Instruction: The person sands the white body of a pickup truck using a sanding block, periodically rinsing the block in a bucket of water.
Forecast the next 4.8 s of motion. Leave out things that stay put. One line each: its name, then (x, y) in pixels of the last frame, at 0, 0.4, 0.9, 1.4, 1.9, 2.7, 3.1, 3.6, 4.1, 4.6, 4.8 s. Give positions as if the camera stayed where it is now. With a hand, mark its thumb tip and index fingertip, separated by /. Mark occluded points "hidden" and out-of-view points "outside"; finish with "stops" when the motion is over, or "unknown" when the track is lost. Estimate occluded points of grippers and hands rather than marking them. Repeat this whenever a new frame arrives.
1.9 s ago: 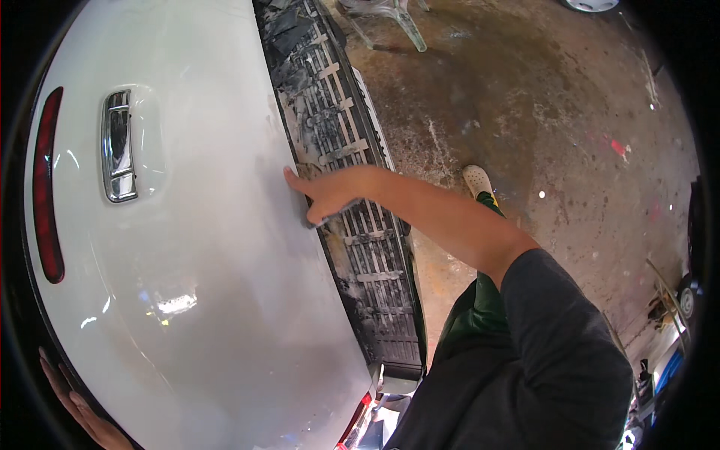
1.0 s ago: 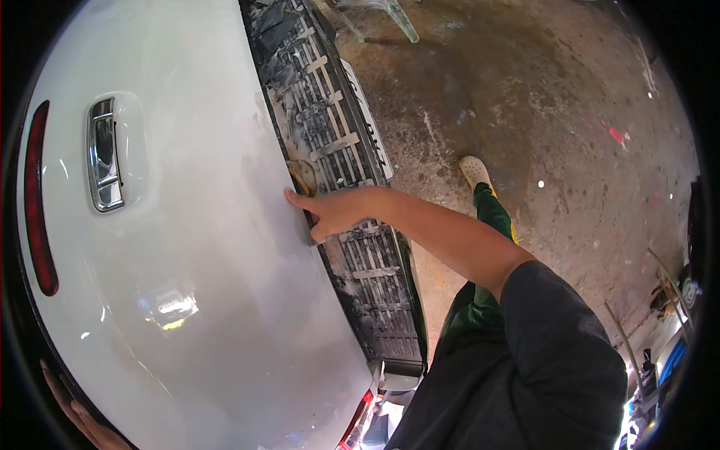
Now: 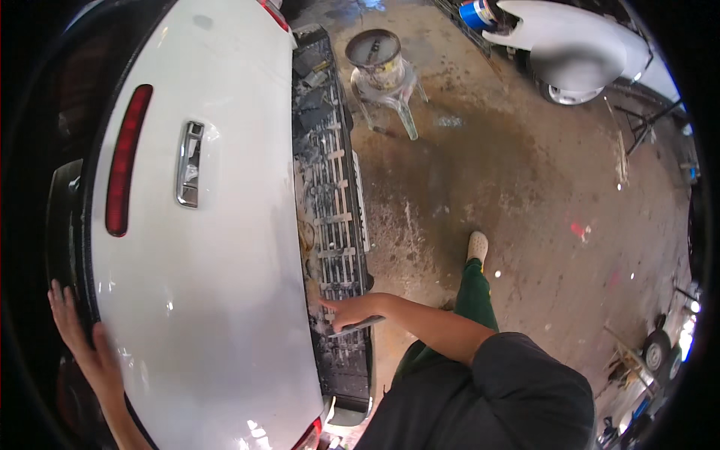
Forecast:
dark sanding block: (356, 326) (549, 230) (571, 308) (569, 229) (489, 100) (374, 72) (311, 68) (269, 203) (273, 266) (271, 229) (273, 241)
left hand: (94, 324)/(68, 288) (298, 267)/(296, 249) (289, 279)/(291, 258) (333, 345)/(323, 335) (398, 285)/(395, 293) (558, 218)/(558, 220) (553, 154)/(554, 157) (541, 116)/(542, 124) (509, 82)/(509, 88) (497, 82)/(499, 87) (500, 86)/(502, 90)
right hand: (342, 333)/(325, 296) (538, 222)/(533, 200) (574, 289)/(574, 284) (563, 217)/(563, 218) (474, 93)/(475, 89) (405, 65)/(403, 65) (334, 66)/(322, 79) (284, 195)/(290, 209) (286, 251)/(290, 257) (285, 223)/(286, 227) (283, 215)/(283, 217)

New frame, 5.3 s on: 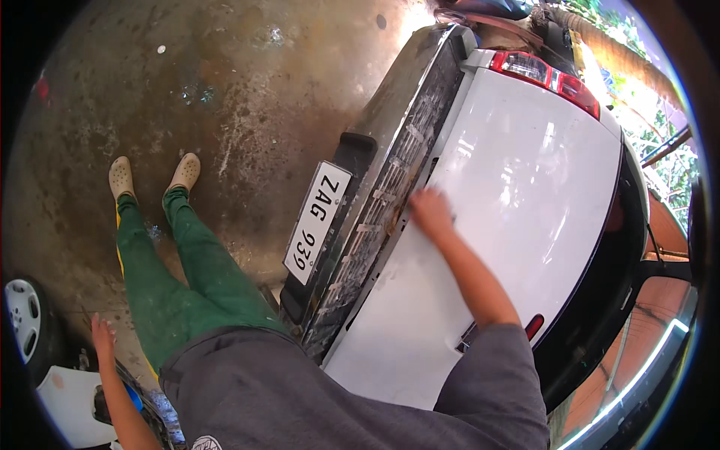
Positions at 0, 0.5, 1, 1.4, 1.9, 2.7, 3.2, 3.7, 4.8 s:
dark sanding block: (433, 210) (453, 179) (449, 195) (456, 180) (448, 184) (327, 355) (267, 398) (261, 400) (268, 402)
left hand: (102, 319)/(96, 309) (102, 325)/(97, 317) (107, 324)/(102, 314) (107, 325)/(101, 316) (103, 324)/(99, 314) (225, 126)/(222, 117) (428, 184)/(415, 176) (427, 169)/(418, 163) (382, 264)/(370, 251)
right hand: (417, 215)/(417, 207) (434, 182)/(434, 174) (431, 193)/(431, 187) (435, 183)/(437, 172) (430, 188)/(429, 180) (318, 356)/(333, 350) (262, 395)/(273, 397) (257, 400)/(268, 403) (264, 399)/(276, 403)

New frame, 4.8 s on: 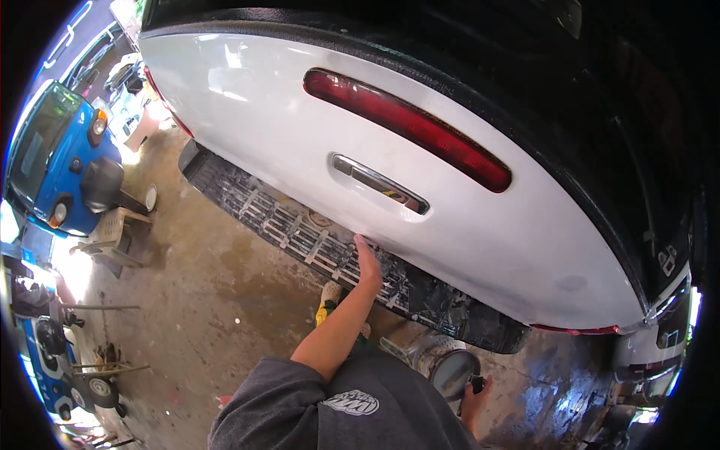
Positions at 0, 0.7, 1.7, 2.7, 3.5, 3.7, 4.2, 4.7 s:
dark sanding block: (477, 384) (471, 381) (482, 363) (473, 367) (461, 361) (455, 367) (402, 327) (388, 332)
left hand: (353, 235)/(357, 230) (269, 183)/(268, 180) (298, 197)/(291, 197) (298, 194)/(305, 201) (341, 220)/(354, 217) (303, 205)/(326, 196) (367, 297)/(372, 300) (375, 318)/(377, 323)
right hand: (469, 386)/(490, 376) (467, 382)/(486, 375) (471, 366)/(492, 351) (465, 370)/(485, 356) (453, 364)/(475, 351) (446, 370)/(469, 359) (396, 327)/(407, 325) (374, 337)/(394, 331)

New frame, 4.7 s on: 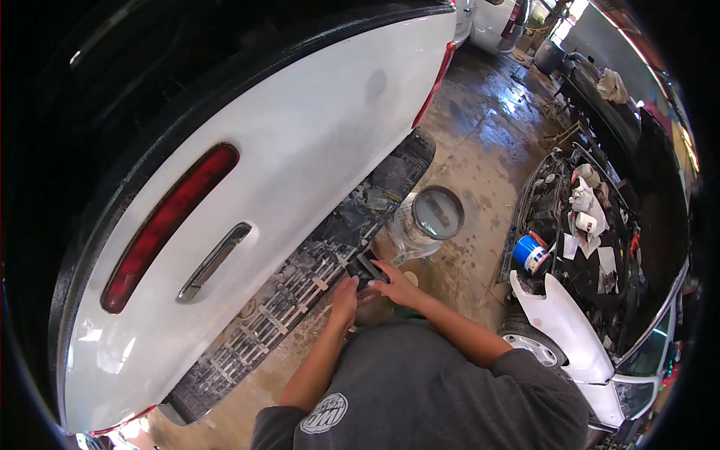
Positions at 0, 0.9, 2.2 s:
dark sanding block: (371, 269) (469, 225) (466, 213)
dark sandpaper sheet: hidden (371, 211) (427, 219)
left hand: (354, 277)/(360, 276) (378, 214)/(367, 213) (420, 219)/(415, 226)
right hand: (372, 284)/(372, 262) (470, 232)/(465, 219) (471, 221)/(466, 212)

